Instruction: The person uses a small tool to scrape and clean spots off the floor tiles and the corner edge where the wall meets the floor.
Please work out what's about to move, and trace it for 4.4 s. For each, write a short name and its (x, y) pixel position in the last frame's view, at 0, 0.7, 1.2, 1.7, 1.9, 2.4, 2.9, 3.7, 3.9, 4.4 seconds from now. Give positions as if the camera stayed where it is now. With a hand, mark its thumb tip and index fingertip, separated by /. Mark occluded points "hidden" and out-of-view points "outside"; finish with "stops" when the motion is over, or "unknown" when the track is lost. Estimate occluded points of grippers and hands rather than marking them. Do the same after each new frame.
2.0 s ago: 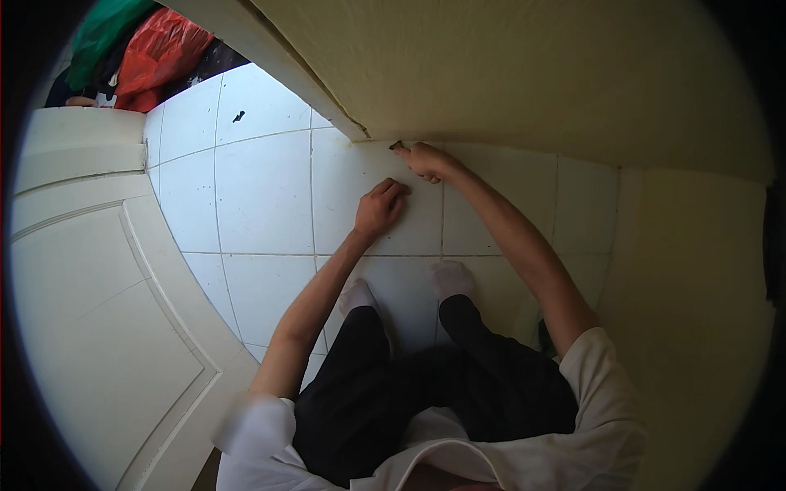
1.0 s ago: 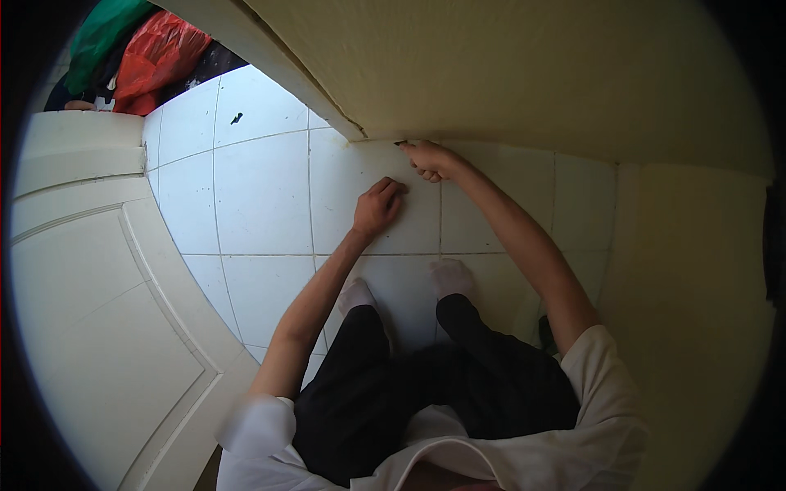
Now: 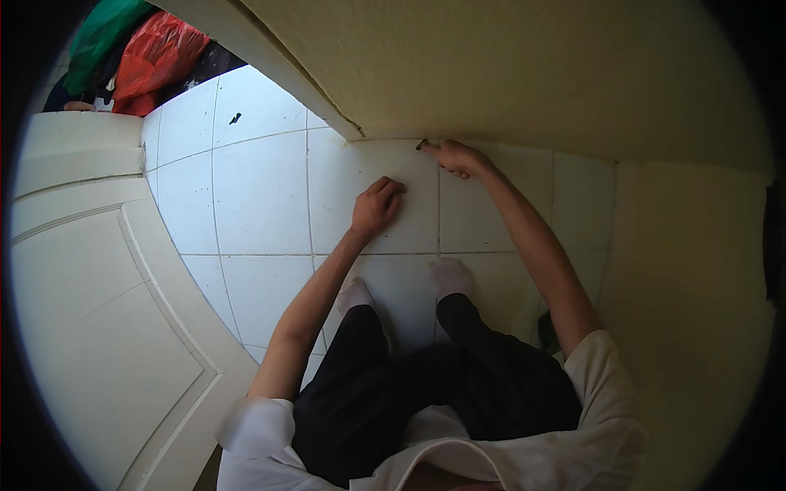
small metal scraper with black handle: (427, 147) (441, 146) (445, 147) (437, 153) (441, 151) (455, 149) (520, 155) (497, 167) (489, 163) (502, 158)
right hand: (419, 147)/(444, 159) (435, 150)/(458, 161) (443, 152)/(467, 161) (440, 151)/(461, 164) (437, 153)/(460, 167) (449, 151)/(465, 166) (515, 154)/(521, 174) (499, 176)/(513, 145) (491, 172)/(507, 142) (508, 170)/(509, 144)

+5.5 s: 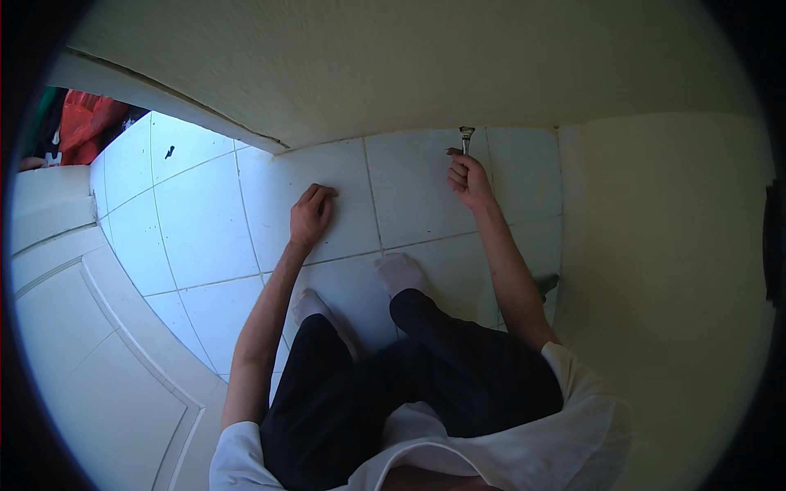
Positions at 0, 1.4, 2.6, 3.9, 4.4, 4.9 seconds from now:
small metal scraper with black handle: (467, 142) (402, 180) (374, 201) (374, 147) (370, 143) (371, 152)
left hand: (328, 198)/(332, 195) (321, 196)/(327, 195) (350, 198)/(354, 199) (340, 202)/(345, 198) stops
right hand: (454, 156)/(447, 153) (392, 191)/(402, 193) (378, 209)/(381, 203) (389, 158)/(385, 153) (382, 154)/(381, 154) (383, 156)/(378, 154)

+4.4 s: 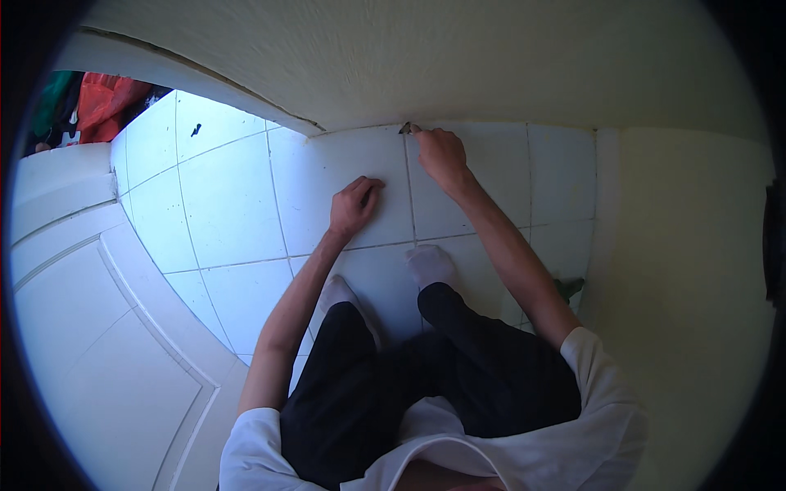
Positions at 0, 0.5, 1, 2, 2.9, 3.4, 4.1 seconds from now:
small metal scraper with black handle: (411, 130) (412, 139) (414, 133) (422, 134) (417, 132) (416, 160) (436, 130)
right hand: (424, 143)/(422, 143) (424, 145)/(419, 142) (427, 146)/(422, 142) (433, 137)/(422, 130) (428, 127)/(423, 126) (424, 168)/(424, 166) (456, 141)/(443, 130)

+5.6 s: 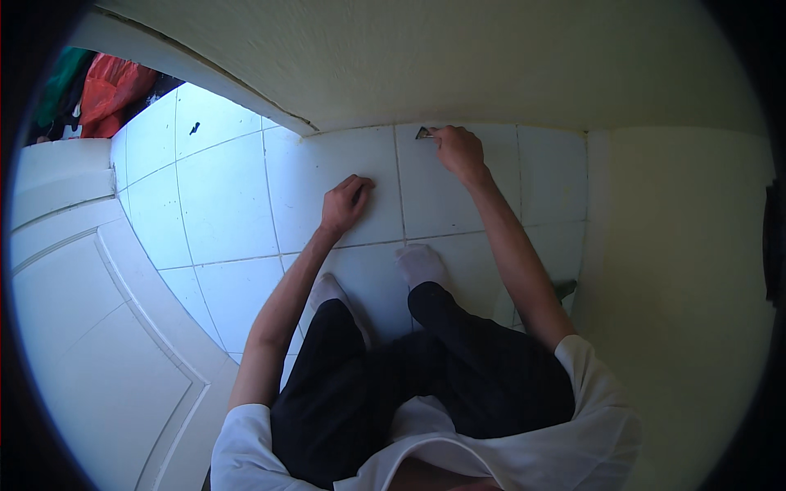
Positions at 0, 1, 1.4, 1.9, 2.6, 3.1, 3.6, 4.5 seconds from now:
small metal scraper with black handle: (429, 134) (395, 133) (417, 133) (360, 137) (351, 138) (351, 138) (368, 145) (381, 186)
left hand: (366, 187)/(369, 185) (368, 186)/(372, 185) (366, 187)/(370, 185) (369, 189)/(372, 185) (366, 194)/(368, 189) (369, 196)/(371, 190) (369, 196)/(375, 190) (365, 171)/(369, 175)
right hand: (438, 143)/(426, 131) (412, 139)/(396, 129) (429, 142)/(417, 131) (373, 143)/(360, 135) (359, 144)/(352, 135) (361, 144)/(351, 133) (380, 153)/(368, 140) (402, 202)/(381, 180)

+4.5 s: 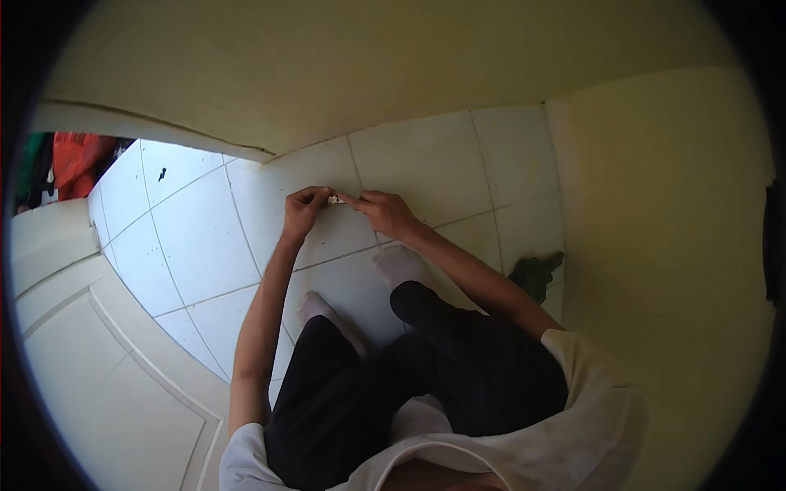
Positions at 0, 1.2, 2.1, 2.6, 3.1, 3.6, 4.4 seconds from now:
small metal scraper with black handle: (343, 199) (435, 222) (470, 208) (500, 230) (510, 231) (517, 232) (512, 202)
left hand: (325, 187)/(329, 190) (268, 200)/(276, 210) (457, 172)/(448, 176) (454, 179)/(452, 178) (531, 195)/(532, 197) (620, 416)/(616, 410) (619, 398)/(621, 391)
right hand: (366, 209)/(341, 193) (442, 239)/(442, 218) (466, 227)/(477, 210) (496, 243)/(501, 235) (508, 232)/(510, 229) (516, 230)/(521, 228) (511, 209)/(518, 202)

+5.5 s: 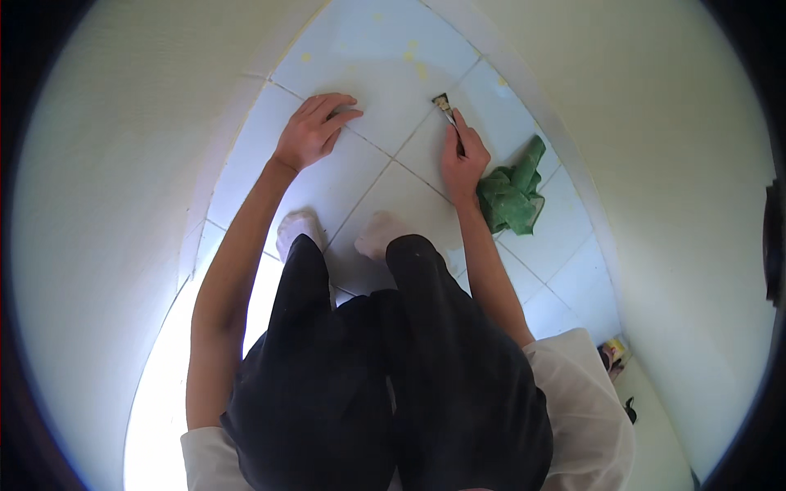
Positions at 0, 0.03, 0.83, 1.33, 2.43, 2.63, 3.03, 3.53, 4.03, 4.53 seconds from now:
small metal scraper with black handle: (450, 117) (449, 115) (471, 121) (474, 118) (475, 117) (470, 116) (468, 117) (468, 118) (461, 97) (426, 103)
right hand: (453, 133)/(458, 116) (453, 132)/(458, 114) (482, 139)/(471, 120) (486, 122)/(480, 111) (483, 122)/(476, 113) (479, 125)/(473, 114) (483, 127)/(475, 114) (475, 130)/(473, 113) (468, 115)/(466, 94) (426, 123)/(426, 100)

